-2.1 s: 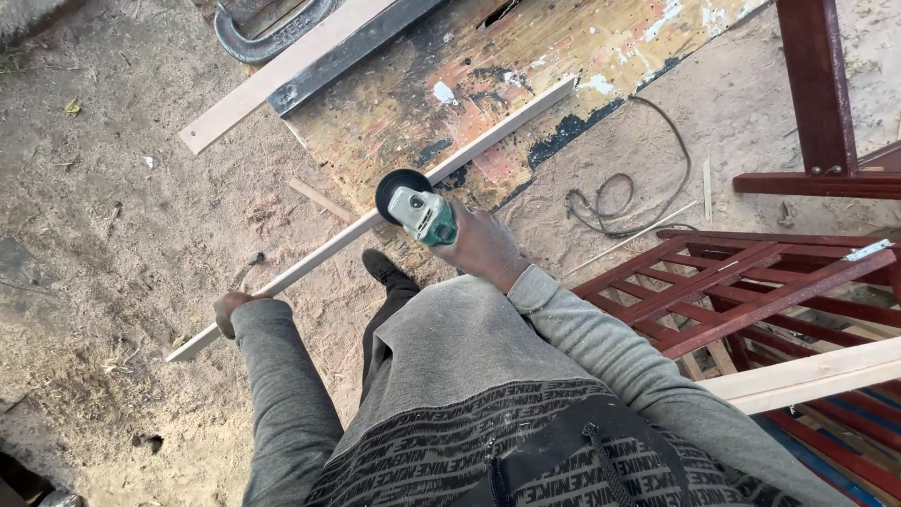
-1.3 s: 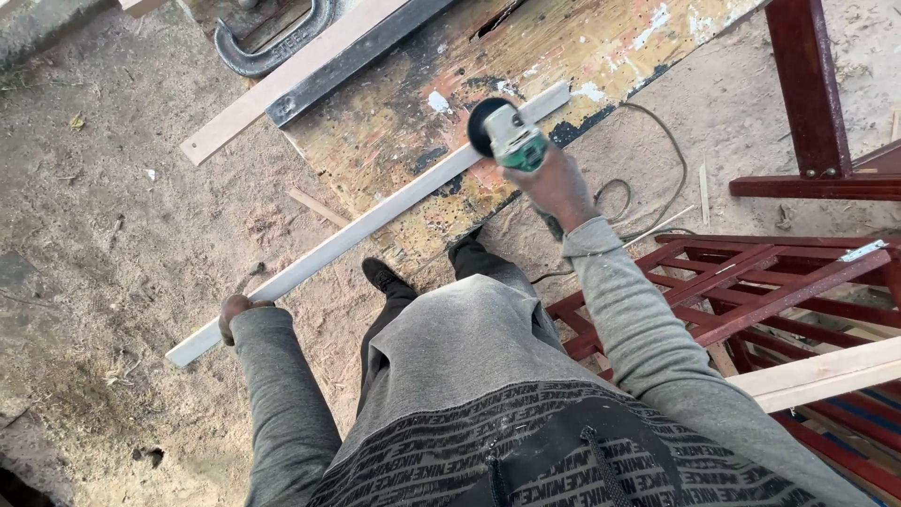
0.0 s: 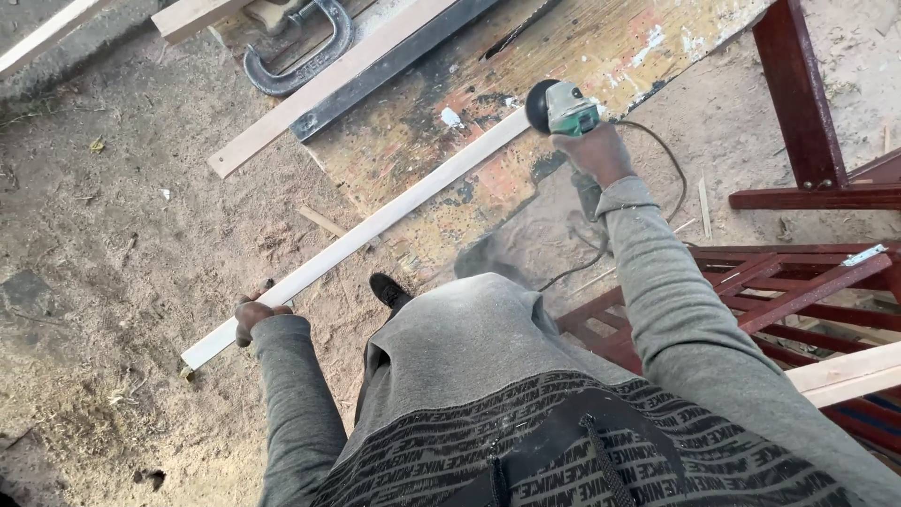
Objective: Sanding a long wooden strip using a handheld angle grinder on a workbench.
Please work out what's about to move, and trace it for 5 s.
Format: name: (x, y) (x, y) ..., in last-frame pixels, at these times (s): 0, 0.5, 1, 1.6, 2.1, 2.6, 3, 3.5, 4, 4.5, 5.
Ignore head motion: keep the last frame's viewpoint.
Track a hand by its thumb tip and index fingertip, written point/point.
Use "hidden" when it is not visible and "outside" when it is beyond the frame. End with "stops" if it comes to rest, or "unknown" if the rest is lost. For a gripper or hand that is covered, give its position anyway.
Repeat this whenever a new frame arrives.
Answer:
green angle grinder: (574, 124) (427, 198) (515, 163) (467, 192) (531, 160) (472, 198) (573, 138) (454, 208) (570, 136) (454, 196) (577, 121)
shorter pale wooden strip: (377, 223) (371, 216) (362, 215) (372, 221) (375, 220) (379, 225) (373, 228) (377, 225) (366, 238) (384, 221) (384, 220)
left hand: (246, 300)/(244, 308) (234, 295)/(235, 310) (221, 282)/(223, 279) (234, 292)/(235, 301) (243, 297)/(241, 300) (255, 303)/(247, 301) (253, 317)/(245, 315) (258, 308)/(258, 304) (251, 311)/(258, 312) (259, 297)/(264, 315) (265, 289)/(266, 316)
right hand: (550, 150)/(565, 144) (416, 224)/(440, 202) (489, 188)/(515, 181) (449, 216)/(474, 195) (510, 184)/(524, 170) (455, 221)/(479, 198) (550, 156)/(566, 145) (446, 230)/(465, 204) (547, 152)/(562, 141) (446, 217)/(467, 196) (551, 137)/(570, 130)

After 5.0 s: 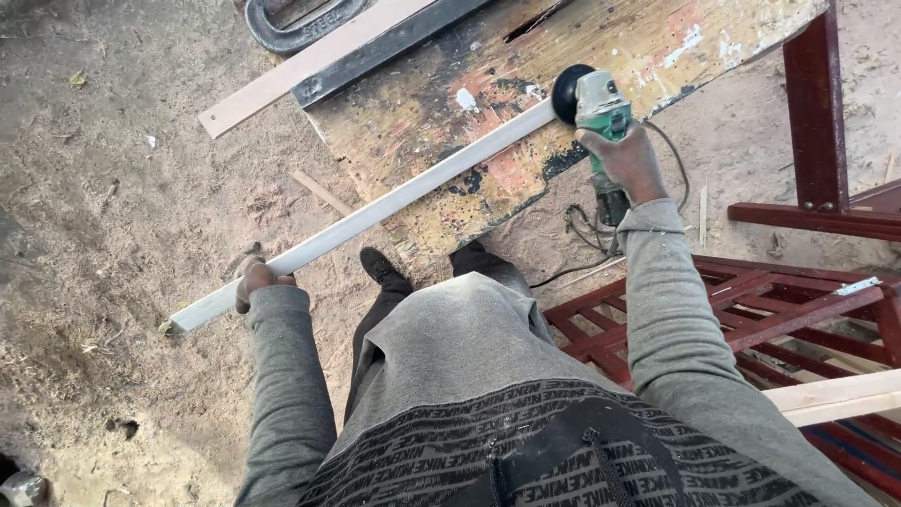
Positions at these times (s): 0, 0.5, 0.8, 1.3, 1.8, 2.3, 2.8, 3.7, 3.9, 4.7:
green angle grinder: (602, 124) (478, 175) (607, 133) (421, 194) (632, 178) (647, 192) (612, 224) (671, 204) (706, 206) (528, 283)
shorter pale wooden strip: (387, 204) (418, 180) (421, 182) (415, 178) (402, 180) outside (199, 2) stops
long pinkish wooden strip: (310, 61) (310, 61) (310, 61) (310, 61) (310, 61) (310, 61) (310, 61) (442, 119) (467, 152) (492, 177)
left hand: (255, 264)/(255, 291) (280, 230)/(282, 254) (271, 240)/(275, 247) (246, 241)/(249, 239) (221, 254)/(225, 246) (148, 74)/(163, 64) (222, 37)/(206, 53) (290, 294)/(269, 317) (290, 351)/(269, 357) (227, 287)/(213, 290)
right hand: (573, 138)/(593, 132) (458, 198)/(488, 183) (582, 148)/(602, 145) (411, 216)/(441, 202) (664, 140)/(625, 167) (635, 173)/(639, 189) (606, 206)/(609, 222) (675, 181)/(671, 197) (713, 188)/(712, 186) (568, 277)/(524, 252)

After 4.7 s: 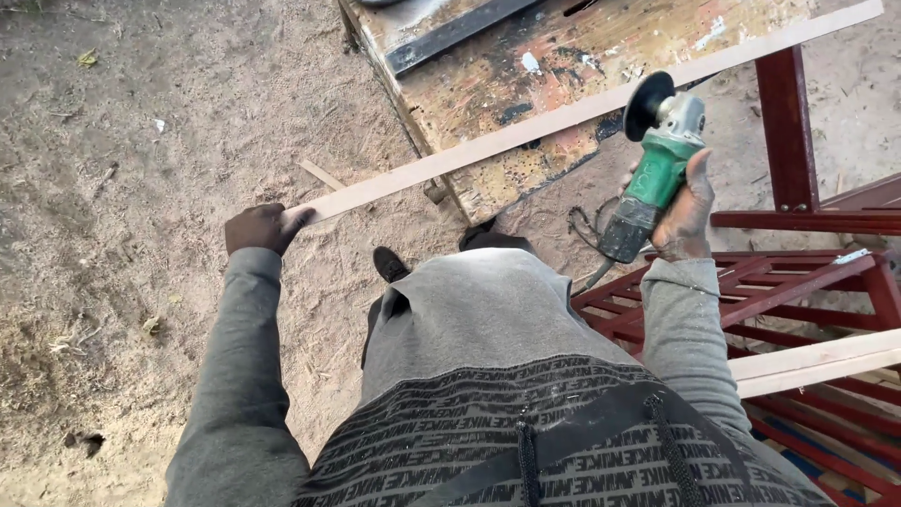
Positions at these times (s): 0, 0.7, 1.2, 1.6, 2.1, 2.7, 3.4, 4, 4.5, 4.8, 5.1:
green angle grinder: (657, 168) (603, 153) (596, 140) (644, 113) (663, 101) (607, 131) (624, 129) (717, 109) (638, 119) (656, 104) (649, 102)
long pinkish wooden strip: (580, 111) (594, 109) (582, 117) (567, 128) (581, 128) (587, 132) (607, 122) (640, 109) (643, 99) (645, 61) (647, 40)
left hand: (310, 213)/(287, 221) (247, 203)/(228, 223) (239, 221)/(226, 240) (236, 225)/(238, 231) (239, 230)/(242, 235) (245, 242)/(250, 250) (283, 233)/(290, 242) (338, 214)/(348, 224) (361, 213)/(361, 221) (370, 216)/(370, 224) (413, 155)/(412, 166)
right hand: (712, 145)/(648, 145) (575, 150)/(583, 155) (575, 156)/(588, 156) (620, 131)/(627, 133) (639, 117)/(650, 120) (592, 148)/(600, 148) (601, 146)/(610, 144) (689, 105)/(699, 116) (614, 129)/(628, 129) (630, 118)/(646, 117) (629, 110)/(643, 109)

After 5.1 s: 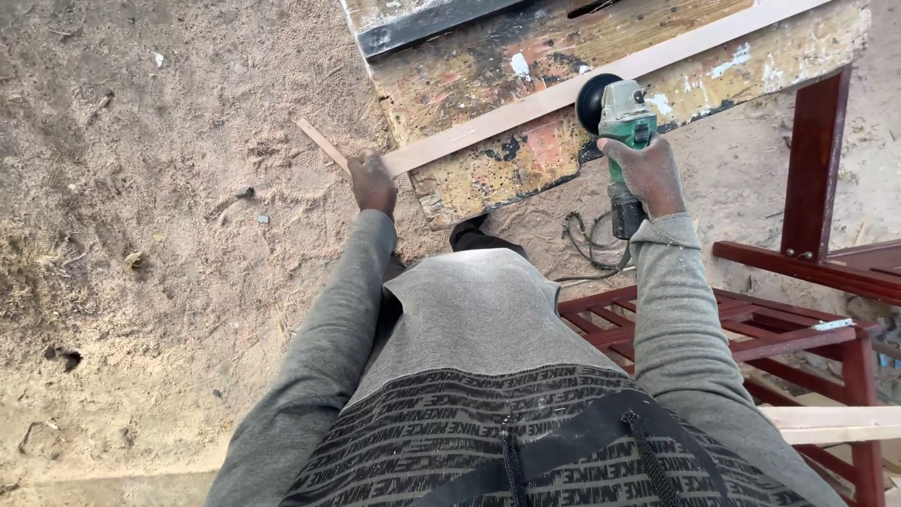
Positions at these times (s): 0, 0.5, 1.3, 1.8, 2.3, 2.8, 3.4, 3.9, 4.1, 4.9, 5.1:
green angle grinder: (625, 139) (521, 128) (610, 103) (524, 125) (491, 136) (571, 105) (632, 91) (658, 87) (642, 88) (493, 120) (553, 105)
long pinkish wooden strip: (662, 55) (652, 53) (667, 43) (658, 51) (640, 54) (604, 61) (584, 71) (573, 74) (563, 82) (541, 78) (534, 85)
left hand: (372, 151)/(374, 162) (380, 144)/(383, 147) (377, 146)/(379, 150) (377, 147)/(378, 148) (348, 152)/(350, 155) (252, 178)/(259, 185) (253, 170)/(261, 185) (209, 218)/(227, 236) (212, 229)/(224, 249) (199, 202)/(217, 214) (193, 200)/(211, 213)
right hand: (601, 146)/(619, 145) (510, 147)/(521, 142) (576, 123)/(593, 123) (504, 154)/(517, 150) (470, 162)/(490, 152) (549, 129)/(553, 127) (595, 110)/(608, 112) (623, 105)/(638, 106) (607, 108)/(620, 106) (470, 147)/(493, 139) (525, 131)/(542, 127)

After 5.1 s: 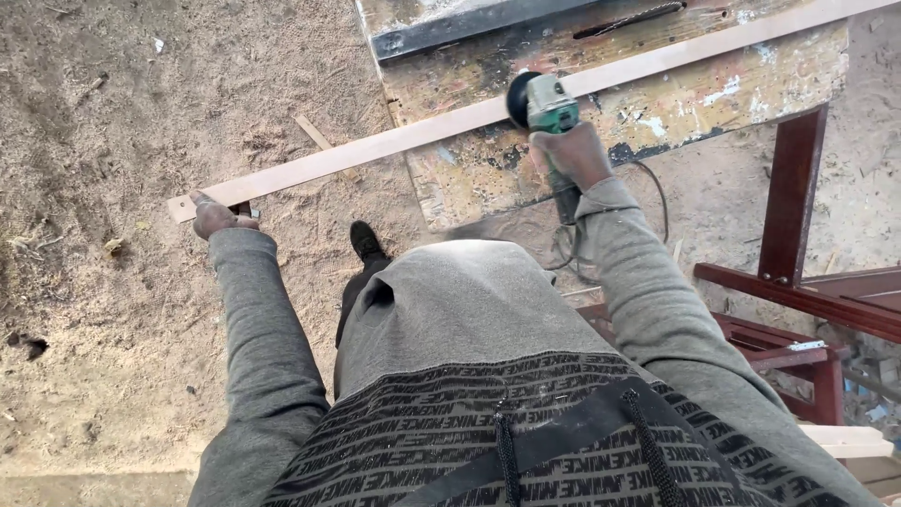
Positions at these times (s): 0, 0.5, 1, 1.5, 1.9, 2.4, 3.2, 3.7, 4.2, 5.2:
green angle grinder: (553, 121) (513, 113) (587, 102) (653, 99) (559, 109) (585, 108) (543, 112) (679, 88) (745, 74) (730, 92)
long pinkish wooden strip: (535, 101) (547, 85) (496, 117) (452, 134) (461, 122) (450, 127) (355, 166) (343, 177) (350, 184) (346, 165)
left hand: (189, 190)/(206, 205) (254, 167)/(269, 181) (239, 195)/(258, 212) (176, 203)/(198, 216) (232, 192)/(256, 182) (248, 165)/(260, 177) (161, 216)/(168, 228) (159, 212)/(162, 221) (154, 218)/(155, 225) (147, 205)/(149, 206)
right hand: (525, 144)/(541, 142) (496, 142)/(510, 138) (561, 126)/(575, 130) (625, 112)/(634, 118) (547, 134)/(559, 139) (564, 128)/(574, 128) (535, 140)/(545, 131) (650, 106)/(656, 106) (712, 85)/(720, 84) (699, 96)/(707, 98)

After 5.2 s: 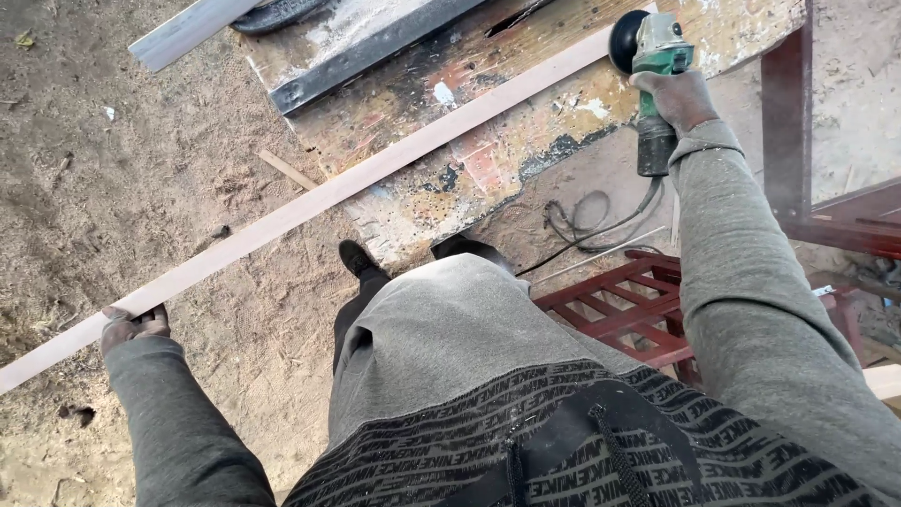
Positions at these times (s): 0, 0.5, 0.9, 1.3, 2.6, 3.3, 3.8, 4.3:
green angle grinder: (659, 73) (632, 72) (545, 107) (537, 108) (496, 115) (477, 137) (475, 126) (552, 107)
long pinkish wooden strip: (298, 211) (307, 203) (309, 194) (315, 193) (331, 179) (321, 184) (342, 168) (353, 156)
left hand: (107, 306)/(112, 304) (111, 303)/(119, 304) (105, 296)/(111, 297) (115, 295)/(127, 298) (116, 282)/(123, 287) (122, 278)/(130, 280) (162, 251)/(170, 255) (164, 228)/(176, 236)
right hand: (627, 84)/(638, 82) (603, 93)/(614, 91) (534, 133)/(545, 129) (521, 133)/(530, 125) (492, 144)/(503, 144) (472, 166)/(480, 152) (464, 160)/(473, 145) (529, 132)/(536, 125)

